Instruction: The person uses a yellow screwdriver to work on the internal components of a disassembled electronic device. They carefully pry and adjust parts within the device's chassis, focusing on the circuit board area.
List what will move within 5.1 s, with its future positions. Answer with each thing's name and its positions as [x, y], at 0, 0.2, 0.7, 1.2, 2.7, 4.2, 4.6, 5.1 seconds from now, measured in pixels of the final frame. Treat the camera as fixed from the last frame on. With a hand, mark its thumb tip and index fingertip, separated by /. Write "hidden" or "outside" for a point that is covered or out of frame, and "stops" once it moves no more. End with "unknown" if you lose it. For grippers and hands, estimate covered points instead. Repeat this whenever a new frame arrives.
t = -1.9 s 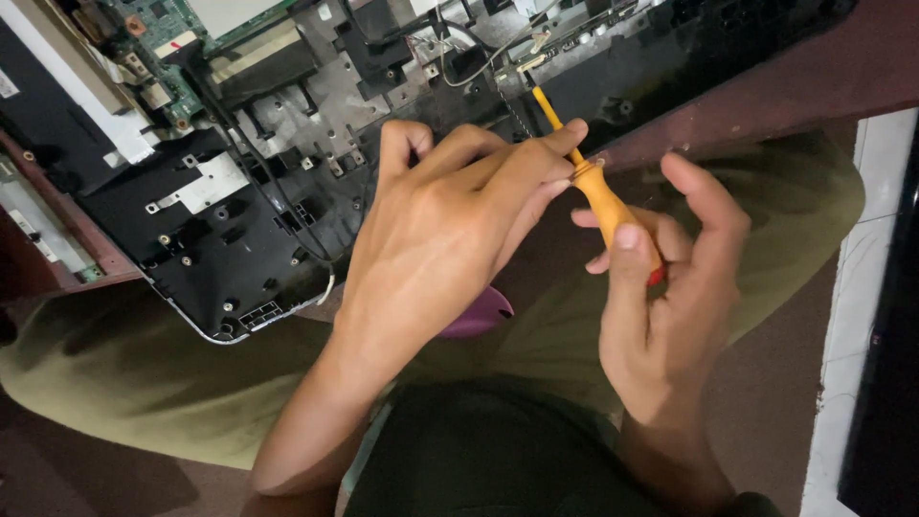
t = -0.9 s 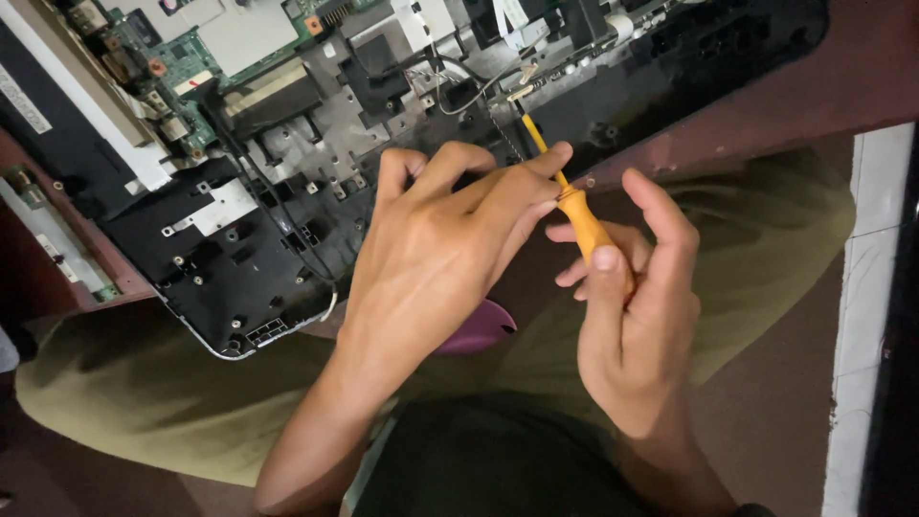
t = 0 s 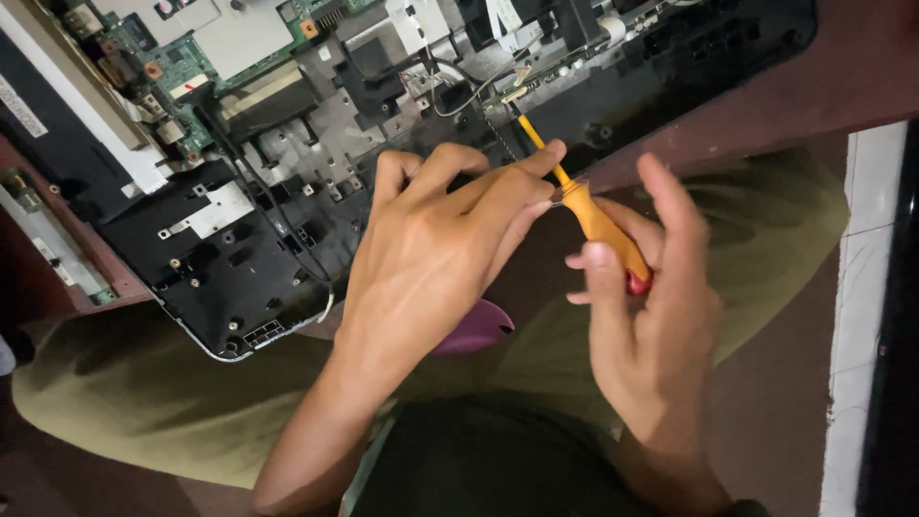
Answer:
left hand: [545, 205]/[535, 195] [542, 203]/[538, 186] [553, 201]/[542, 186] [546, 194]/[547, 154] [545, 200]/[528, 197] [538, 186]/[527, 183] [543, 192]/[528, 193] [541, 193]/[526, 194]
right hand: [599, 241]/[652, 163] [623, 226]/[643, 160] [572, 230]/[631, 163] [595, 234]/[639, 168] [581, 240]/[606, 250] [624, 239]/[618, 190] [609, 251]/[606, 216] [605, 251]/[596, 225]

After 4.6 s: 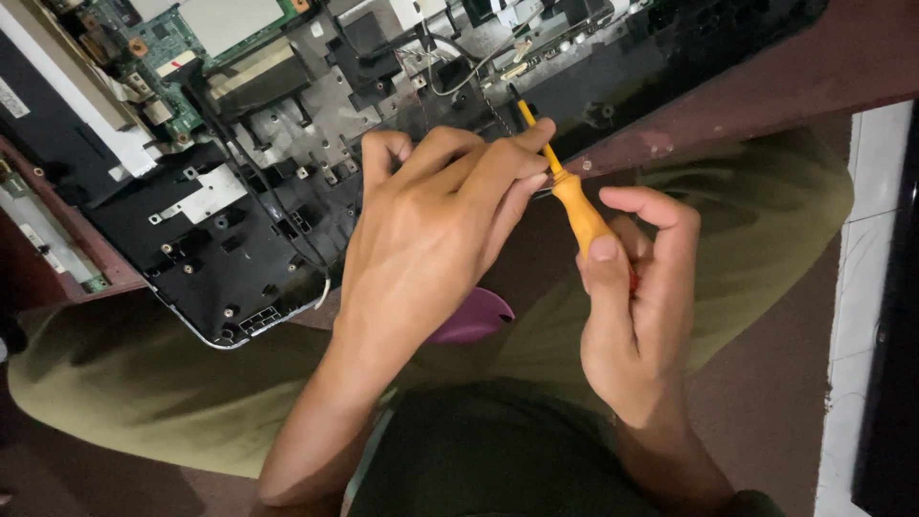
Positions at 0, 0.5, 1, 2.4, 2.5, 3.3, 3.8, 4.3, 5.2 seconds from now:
yellow screwdriver: [567, 187] [569, 187] [574, 182] [572, 183] [576, 181] [567, 188] [566, 189] [569, 184] [597, 173]
left hand: [541, 176]/[525, 177] [539, 178]/[523, 179] [538, 178]/[532, 163] [539, 175]/[539, 137] [540, 175]/[539, 133] [535, 176]/[537, 131] [534, 172]/[525, 169] [532, 166]/[528, 163] [540, 171]/[529, 174]
right hand: [608, 237]/[606, 202] [605, 237]/[596, 211] [575, 216]/[602, 175] [580, 222]/[584, 207] [586, 218]/[581, 207] [594, 229]/[611, 181] [593, 234]/[616, 180] [593, 235]/[614, 180] [600, 196]/[651, 141]

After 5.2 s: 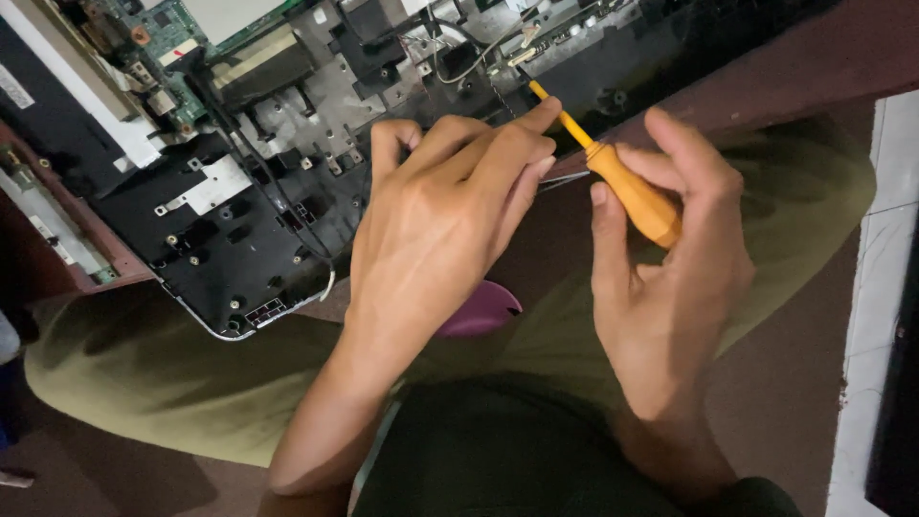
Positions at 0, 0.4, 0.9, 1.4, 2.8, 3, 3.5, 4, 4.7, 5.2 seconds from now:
yellow screwdriver: [602, 158] [601, 159] [650, 193] [640, 211] [555, 36] [542, 42] [549, 61] [607, 27] outside outside
left hand: [543, 155]/[532, 159] [549, 155]/[533, 155] [520, 135]/[502, 117] [524, 152]/[521, 125] [519, 125]/[517, 108] [495, 104]/[499, 89] [477, 91]/[483, 73] [485, 92]/[492, 81] [505, 105]/[505, 89] [517, 114]/[521, 94]
right hand: [605, 182]/[658, 123] [612, 177]/[663, 114] [680, 206]/[745, 140] [680, 222]/[717, 152] [570, 20]/[565, 12] [555, 21]/[572, 21] [575, 11]/[579, 26] unknown

